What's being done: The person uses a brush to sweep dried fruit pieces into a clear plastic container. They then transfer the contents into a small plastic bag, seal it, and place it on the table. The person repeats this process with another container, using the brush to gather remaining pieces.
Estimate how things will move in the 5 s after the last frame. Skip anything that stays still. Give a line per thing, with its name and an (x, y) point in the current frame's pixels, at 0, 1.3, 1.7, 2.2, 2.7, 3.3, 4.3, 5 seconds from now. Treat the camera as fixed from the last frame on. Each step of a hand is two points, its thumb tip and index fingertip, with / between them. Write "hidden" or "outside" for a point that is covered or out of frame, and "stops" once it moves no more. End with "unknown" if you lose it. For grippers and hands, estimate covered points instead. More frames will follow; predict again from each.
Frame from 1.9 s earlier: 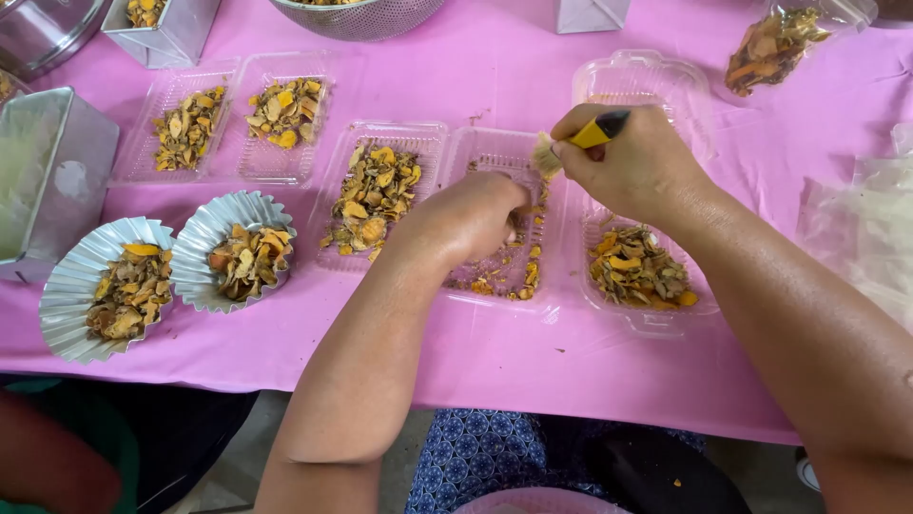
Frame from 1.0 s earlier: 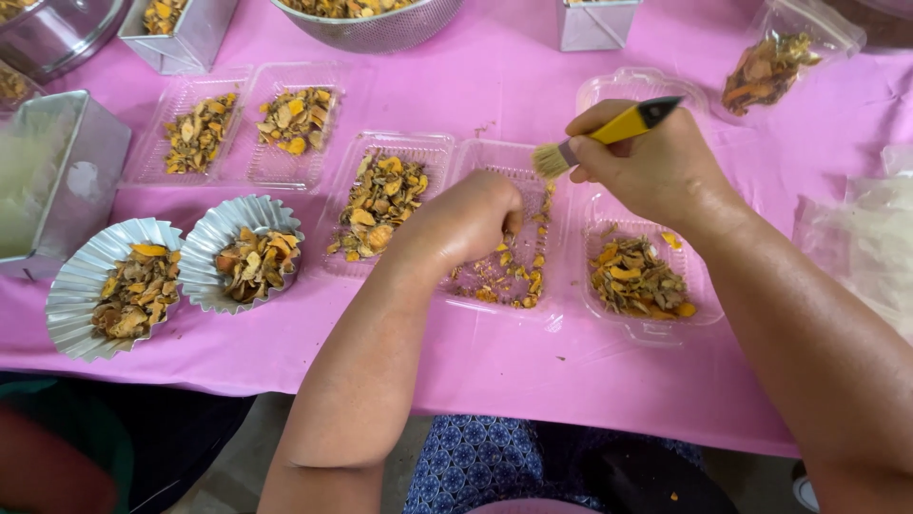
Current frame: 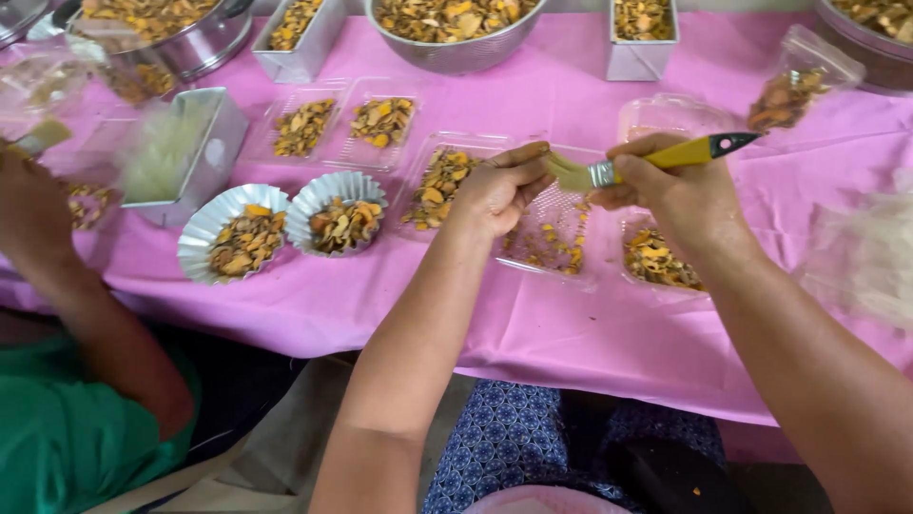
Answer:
yellow-handled paintbrush: (653, 161) (881, 193) (821, 192) (779, 196) (784, 197) (774, 184) (719, 179) (894, 188)
small dried fruit piece: hidden hidden hidden (580, 265) (583, 268) (588, 196) (582, 180) (689, 235)
left hand: (546, 162)/(543, 145) (603, 216)/(660, 212) (556, 266)/(565, 254) (565, 266)/(586, 276) (566, 262)/(591, 284) (588, 196)/(591, 186) (577, 167)/(570, 169) (641, 233)/(701, 226)
right hand: (621, 159)/(612, 152) (837, 177)/(835, 178) (768, 184)/(761, 177) (746, 184)/(740, 179) (744, 188)/(737, 182) (735, 170)/(727, 164) (678, 176)/(669, 167) (842, 168)/(830, 168)

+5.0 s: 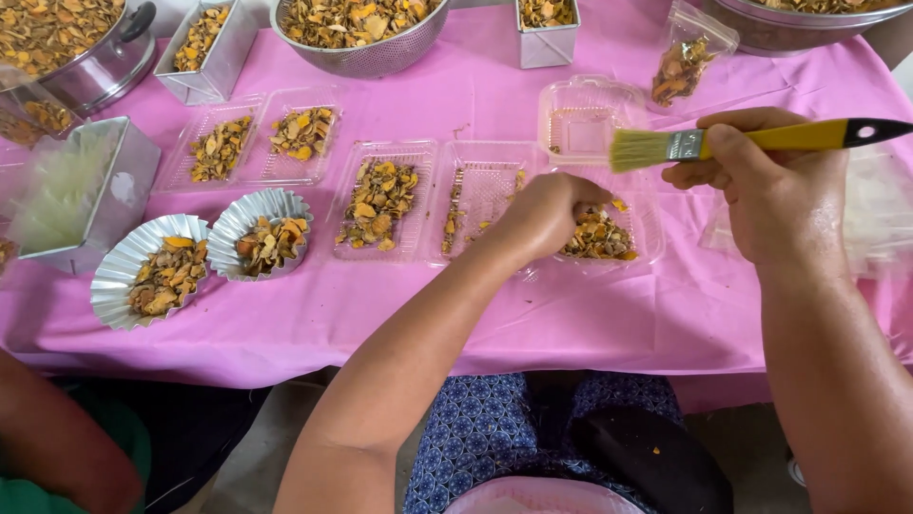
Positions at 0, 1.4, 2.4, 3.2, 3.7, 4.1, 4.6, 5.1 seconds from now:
yellow-handled paintbrush: (756, 140) (497, 178) (498, 137) (504, 142) stops
rectangular clear clamshell container: (435, 203) (440, 225) (434, 227) (424, 217) (431, 212) (423, 197) stops
left hand: (559, 213)/(612, 198) (464, 227)/(468, 231) (486, 175)/(484, 175) (485, 257)/(510, 275) (447, 249)/(469, 260) (439, 223)/(439, 199) (456, 268)/(468, 252) (477, 254)/(487, 254)
right hand: (711, 127)/(703, 128) (487, 183)/(497, 184) (508, 148)/(493, 147) (507, 149)/(507, 149) (515, 144)/(517, 142) (518, 145)/(518, 146) stops

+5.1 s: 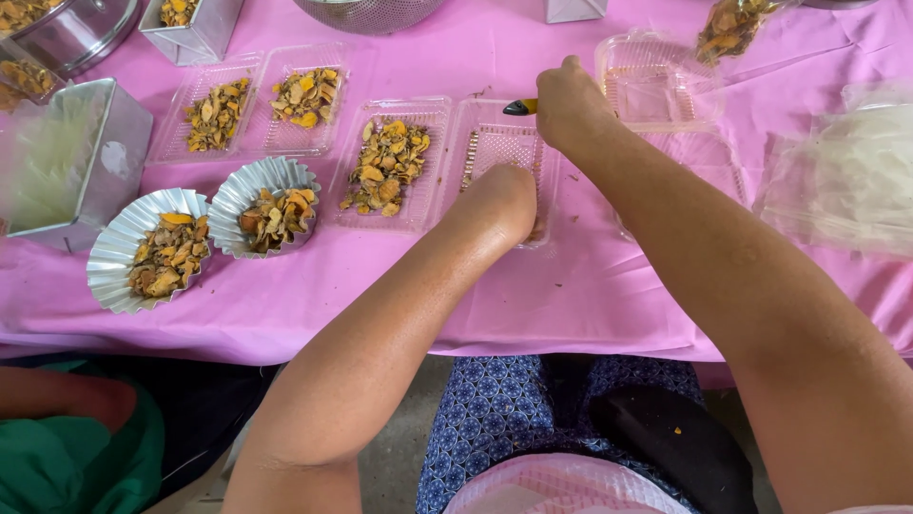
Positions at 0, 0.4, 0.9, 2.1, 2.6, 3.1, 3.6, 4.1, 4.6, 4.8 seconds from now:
yellow-handled paintbrush: (529, 106) (529, 106) (536, 100) (613, 127) (611, 102) (597, 123) (623, 107) (826, 67) (868, 104) (815, 103)
small dried fruit piece: hidden hidden (536, 230) (499, 139) (505, 147) (505, 145) (501, 138) (593, 132) (685, 176) hidden
left hand: (497, 228)/(508, 228) (524, 233)/(520, 232) (510, 219)/(527, 210) (500, 148)/(496, 137) (505, 155)/(498, 143) (506, 153)/(499, 141) (498, 151)/(496, 136) (595, 152)/(596, 132) (662, 185)/(686, 186) (621, 170)/(663, 157)
right hand: (554, 110)/(550, 109) (554, 111)/(551, 113) (556, 103)/(551, 110) (577, 125)/(558, 122) (576, 91)/(554, 88) (559, 124)/(545, 130) (586, 101)/(571, 110) (766, 69)/(754, 64) (815, 87)/(797, 94) (767, 94)/(747, 86)

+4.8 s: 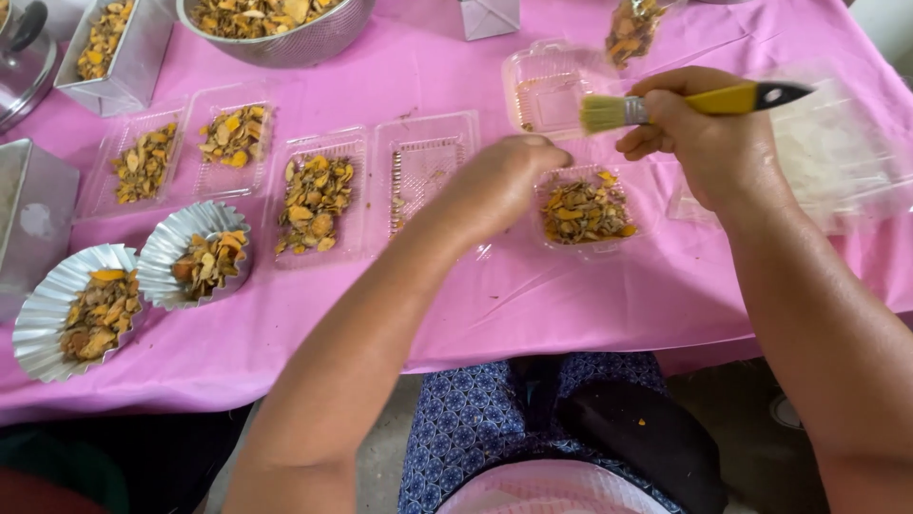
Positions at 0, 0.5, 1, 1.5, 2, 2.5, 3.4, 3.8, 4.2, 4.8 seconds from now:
yellow-handled paintbrush: (692, 104) (455, 130) stops
left hand: (535, 182)/(571, 166) (411, 207)/(419, 200) (420, 266)/(437, 258) (431, 238)/(452, 246) (420, 250)/(469, 263) (425, 256)/(441, 239) (444, 248)/(456, 235) (468, 246)/(470, 246) (466, 248)/(472, 238) (453, 248)/(460, 223)
right hand: (649, 100)/(632, 93) (481, 138)/(457, 136) (480, 141)/(461, 138) (484, 140)/(461, 135) (482, 141)/(459, 133) (486, 141)/(461, 138) (481, 139)/(460, 136) stops

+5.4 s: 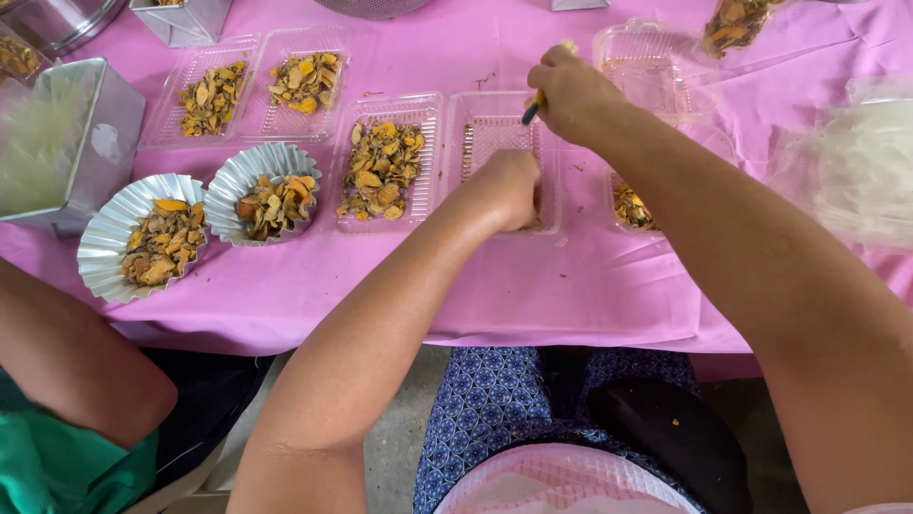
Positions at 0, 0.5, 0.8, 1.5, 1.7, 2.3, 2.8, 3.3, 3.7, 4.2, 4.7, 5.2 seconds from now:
yellow-handled paintbrush: (542, 94) (684, 47) (652, 61) outside outside (701, 105) (527, 98) (539, 64) (814, 75) (870, 178) (767, 213) (767, 213)
small dried fruit piece: hidden (504, 115) (499, 106) (684, 173) hidden hidden hidden hidden hidden hidden hidden hidden
left hand: (528, 212)/(524, 211) (504, 115)/(503, 103) (493, 113)/(495, 101) (641, 176)/(682, 184) (622, 171)/(669, 194) (460, 159)/(477, 157) (464, 193)/(478, 186) (482, 159)/(488, 168) (621, 127)/(631, 104) (642, 183)/(654, 180) (444, 179)/(475, 170) (427, 275)/(429, 268)
right hand: (537, 105)/(537, 102) (643, 18)/(619, 39) (620, 41)/(595, 60) (908, 29)/(867, 47) (880, 32)/(853, 47) (646, 108)/(646, 87) (544, 123)/(523, 104) (518, 58)/(526, 48) (757, 53)/(723, 90) (836, 191)/(820, 157) (652, 429)/(650, 391) (684, 458)/(675, 433)

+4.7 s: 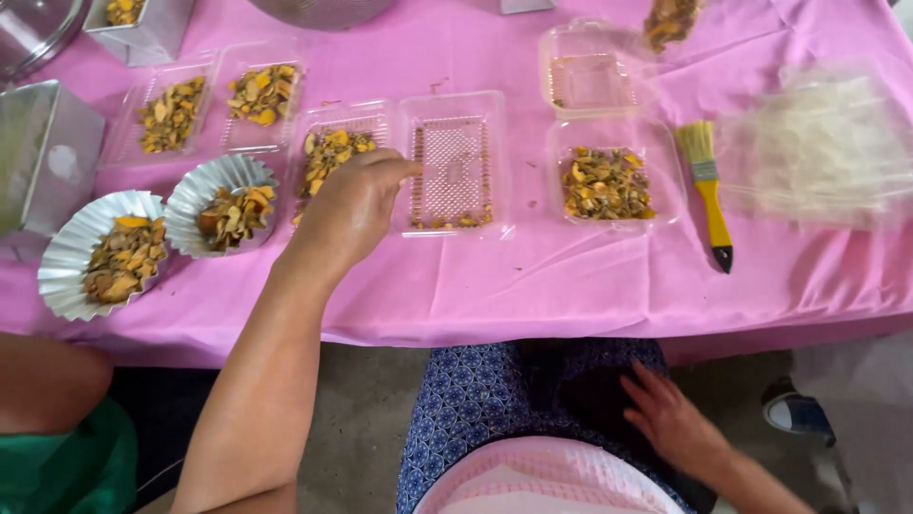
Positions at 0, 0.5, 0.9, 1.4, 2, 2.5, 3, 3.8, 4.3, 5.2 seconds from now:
square clear clamshell container: (603, 121) (603, 121) (603, 121) (603, 121) (603, 121) (603, 121) (603, 121) (603, 121) (603, 121) (606, 75)
small clear plastic bag: hidden hidden hidden hidden hidden hidden hidden hidden (787, 189) (837, 152)
left hand: (396, 181)/(426, 171) (382, 274)/(382, 268) (396, 346)/(395, 341) (390, 373)/(403, 355) (419, 359)/(434, 344) (429, 317)/(445, 307) (419, 321)/(436, 307) (561, 190)/(539, 191) (615, 249)/(620, 200) (660, 195)/(676, 104)
right hand: (625, 415)/(621, 378) (658, 441)/(649, 418) (498, 212)/(476, 215) (471, 223)/(477, 233) (534, 154)/(541, 162) (511, 172)/(503, 170) (521, 190)/(500, 205) (608, 160)/(621, 158) (784, 184)/(807, 145) (874, 98)/(880, 82)

